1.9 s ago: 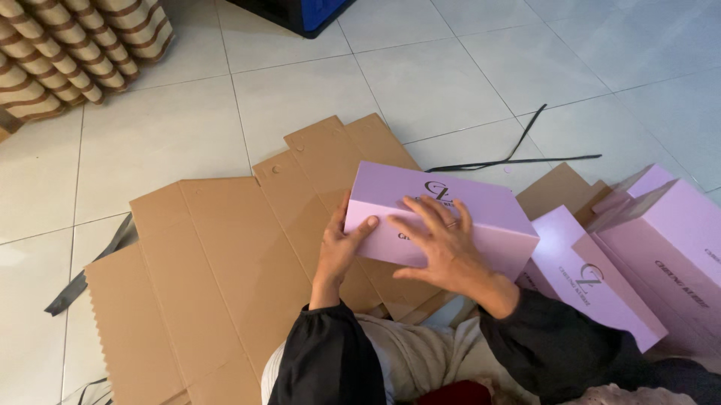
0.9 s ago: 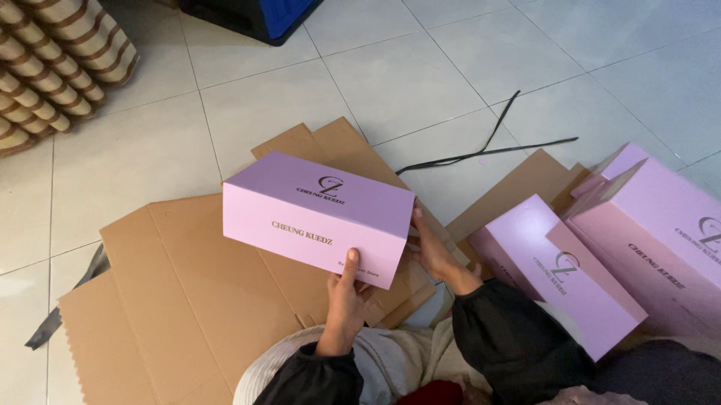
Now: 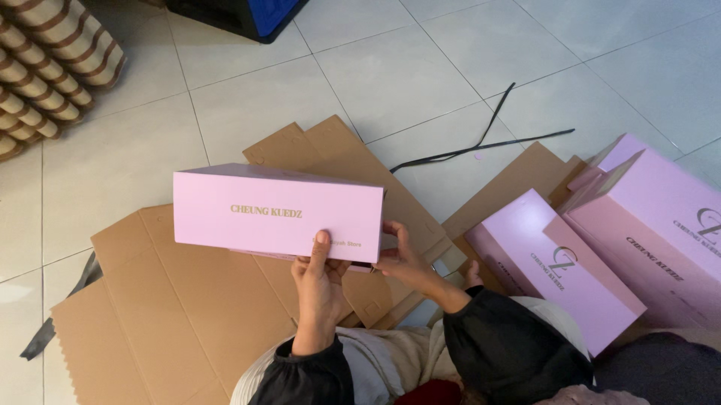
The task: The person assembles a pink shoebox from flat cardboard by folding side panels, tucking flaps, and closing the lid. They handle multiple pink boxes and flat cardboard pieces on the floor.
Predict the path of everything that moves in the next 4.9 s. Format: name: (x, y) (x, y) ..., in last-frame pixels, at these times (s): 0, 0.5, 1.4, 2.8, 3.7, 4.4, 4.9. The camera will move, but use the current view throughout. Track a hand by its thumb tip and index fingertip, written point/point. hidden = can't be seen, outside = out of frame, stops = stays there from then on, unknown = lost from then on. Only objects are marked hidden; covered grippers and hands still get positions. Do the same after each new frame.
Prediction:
pink shoebox with hinged lid: (282, 218) (280, 207) (293, 196) (309, 223) (390, 208) (397, 214) (393, 205)
left hand: (321, 234)/(327, 230) (318, 200)/(327, 202) (342, 136)/(345, 137) (252, 271)/(218, 259) (294, 221)/(271, 183) (292, 217)/(275, 195) (284, 220)/(274, 205)
right hand: (373, 263)/(384, 222) (377, 263)/(385, 205) (387, 250)/(382, 205) (383, 238)/(385, 202) (476, 162)/(463, 162) (505, 169)/(475, 168) (481, 205)/(476, 167)

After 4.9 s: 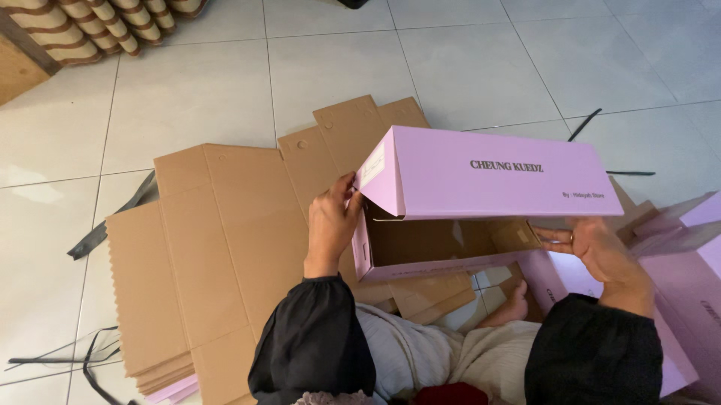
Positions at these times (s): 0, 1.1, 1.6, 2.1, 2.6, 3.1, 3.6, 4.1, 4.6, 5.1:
pink shoebox with hinged lid: (473, 205) (485, 217) (477, 220) (460, 236) (464, 216) (457, 201) stops
left hand: (360, 193)/(352, 175) (369, 202)/(366, 182) (357, 197)/(365, 175) (358, 204)/(362, 178) (397, 233)/(372, 164) (391, 186)/(375, 155) (393, 180)/(363, 140) (395, 178)/(374, 143) (398, 176)/(376, 137) (396, 178)/(372, 143)
right hand: (568, 229)/(564, 188) (585, 192)/(620, 200) (572, 195)/(611, 204) (550, 228)/(569, 209) (539, 213)/(571, 191) (534, 225)/(569, 191) (528, 224)/(551, 202) (534, 224)/(560, 206) stops

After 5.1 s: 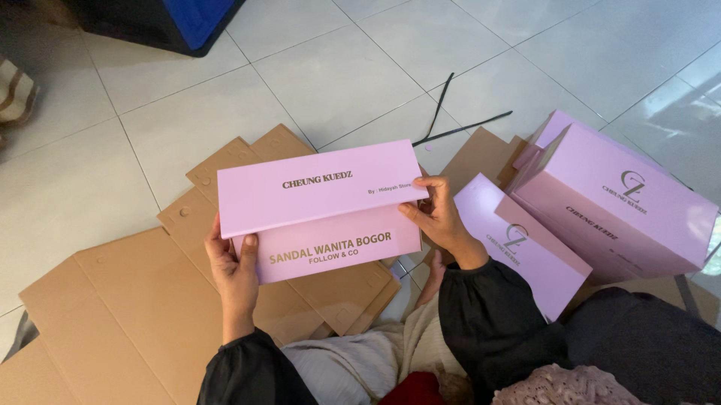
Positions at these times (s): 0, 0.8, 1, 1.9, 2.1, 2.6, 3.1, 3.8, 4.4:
pink shoebox with hinged lid: (323, 211) (322, 212) (318, 214) (300, 216) (301, 217) (309, 212) (301, 212) (291, 215) (295, 212)
left hand: (253, 221)/(218, 196) (251, 221)/(225, 198) (247, 223)/(219, 196) (355, 241)/(342, 184) (352, 239)/(359, 177) (355, 231)/(360, 185) (343, 236)/(340, 198) (334, 236)/(344, 203) (337, 237)/(355, 202)
right hand: (404, 207)/(419, 183) (402, 207)/(418, 184) (398, 211)/(414, 188) (384, 226)/(385, 220) (380, 221)/(396, 197) (386, 213)/(385, 198) (381, 224)/(376, 214) (384, 217)/(367, 219) (357, 224)/(359, 189)

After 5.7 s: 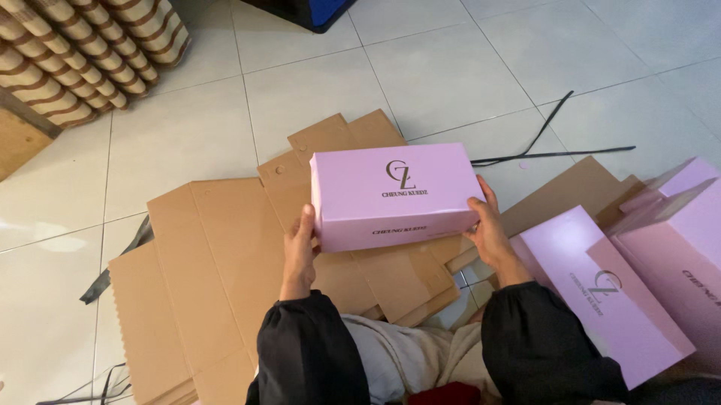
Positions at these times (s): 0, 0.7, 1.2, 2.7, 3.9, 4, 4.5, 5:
pink shoebox with hinged lid: (394, 198) (399, 196) (398, 200) (411, 233) (410, 195) (425, 201) (430, 213) (434, 220)
left hand: (308, 203)/(321, 210) (350, 228)/(341, 224) (392, 250)/(369, 235) (381, 246)/(347, 180) (438, 275)/(423, 219) (441, 271)/(428, 217) (401, 257)/(348, 184) (360, 226)/(359, 197)
right hand: (472, 200)/(478, 178) (489, 195)/(477, 193) (465, 208)/(469, 172) (477, 261)/(465, 205) (474, 231)/(473, 219) (472, 230)/(475, 221) (569, 264)/(510, 204) (400, 266)/(397, 223)

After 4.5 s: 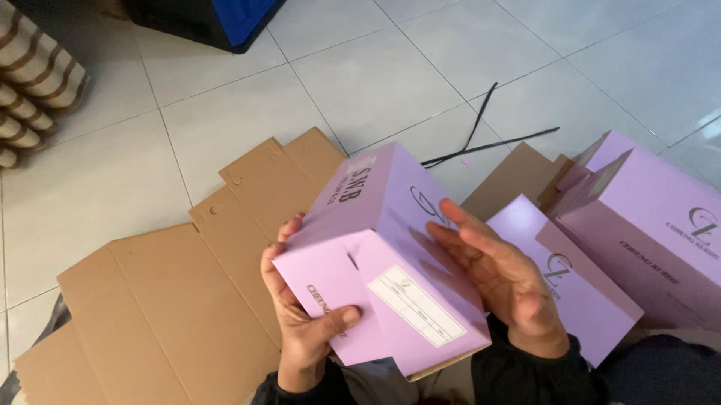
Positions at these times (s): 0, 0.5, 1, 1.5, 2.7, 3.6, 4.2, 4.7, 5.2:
pink shoebox with hinged lid: (381, 259) (391, 247) (402, 243) (370, 252) (367, 276) (362, 279) (390, 187) (391, 192) (357, 228)
left hand: (359, 312)/(282, 238) (314, 266)/(308, 231) (332, 255)/(319, 241) (347, 260)/(311, 219) (387, 315)/(366, 248) (382, 318)/(358, 271) outside outside (250, 285)/(262, 263)
right hand: (536, 298)/(463, 235) (362, 309)/(351, 261) (348, 316)/(336, 281) (382, 255)/(388, 215) (420, 247)/(427, 222) (433, 254)/(433, 213) (483, 211)/(454, 202) (485, 217)/(452, 198) (446, 267)/(448, 207)

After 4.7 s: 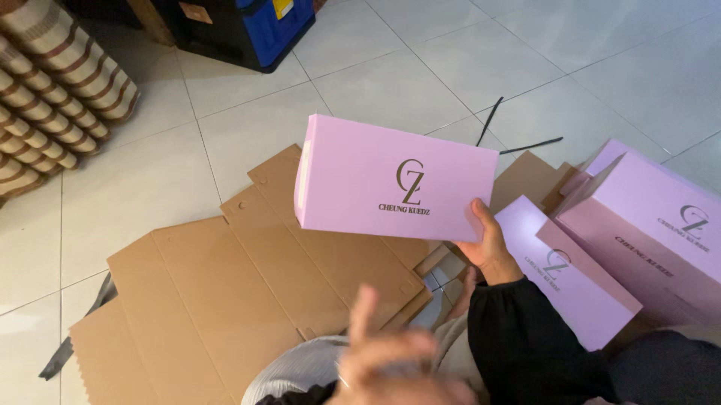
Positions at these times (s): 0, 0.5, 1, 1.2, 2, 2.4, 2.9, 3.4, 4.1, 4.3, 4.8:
pink shoebox with hinged lid: (397, 180) (366, 208) (357, 232) (366, 246) (386, 266) (385, 256) (393, 269) (381, 265) (398, 258) (397, 259) (377, 235)
left hand: (453, 401)/(450, 383) (275, 252)/(284, 239) (254, 263)/(248, 224) (265, 254)/(265, 219) (243, 267)/(290, 250) (244, 264)/(287, 234) (263, 286)/(290, 252) (258, 253)/(300, 241) (313, 282)/(303, 226) (317, 281)/(302, 226) (276, 245)/(305, 239)
right hand: (477, 199)/(451, 188) (443, 241)/(447, 194) (446, 247)/(453, 187) (462, 228)/(438, 199) (468, 197)/(438, 198) (468, 199)/(439, 199) (467, 202)/(441, 202) (448, 200)/(424, 202) (446, 187)/(426, 188) (441, 187)/(422, 189) (428, 203)/(413, 205)

